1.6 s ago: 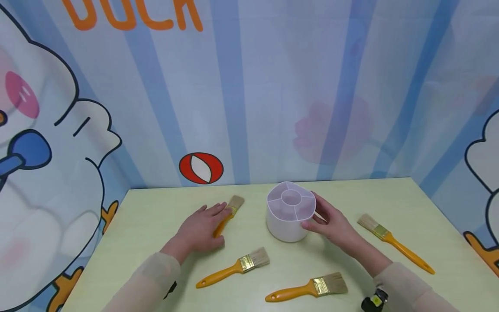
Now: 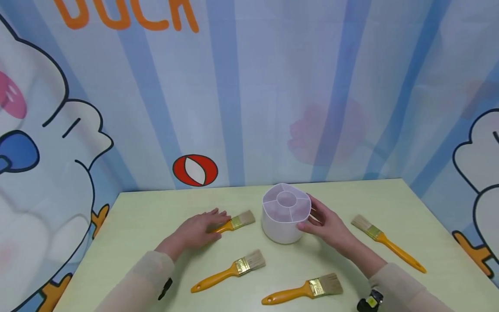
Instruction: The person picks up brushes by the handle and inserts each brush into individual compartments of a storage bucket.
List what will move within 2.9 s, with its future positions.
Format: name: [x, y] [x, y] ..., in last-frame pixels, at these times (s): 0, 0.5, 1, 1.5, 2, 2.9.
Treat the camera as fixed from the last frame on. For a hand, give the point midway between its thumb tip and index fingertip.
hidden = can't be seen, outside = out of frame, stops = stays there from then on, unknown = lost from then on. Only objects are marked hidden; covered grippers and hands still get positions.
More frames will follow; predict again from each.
orange-handled paintbrush: [227, 226] [227, 226] [228, 228] [229, 232] [228, 230] [232, 198]
left hand: [227, 221] [226, 221] [228, 222] [228, 225] [229, 224] [231, 197]

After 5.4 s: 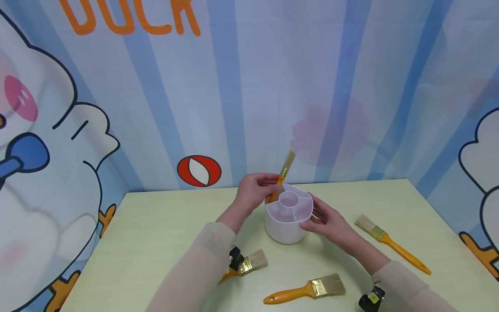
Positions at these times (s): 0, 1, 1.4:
orange-handled paintbrush: [281, 179] [280, 187] [278, 191]

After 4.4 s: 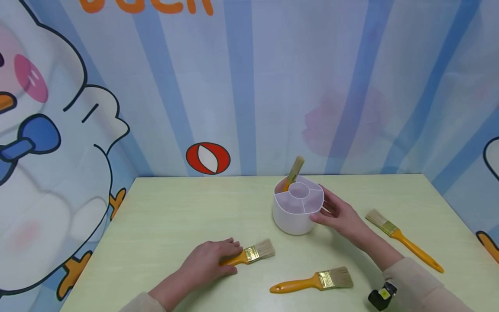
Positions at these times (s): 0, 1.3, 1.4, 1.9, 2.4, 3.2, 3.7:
orange-handled paintbrush: [239, 257] [246, 262] [246, 260] [249, 241] [261, 207] [298, 165] [306, 159]
left hand: [241, 252] [249, 253] [249, 252] [251, 234] [261, 204] [294, 161] [303, 156]

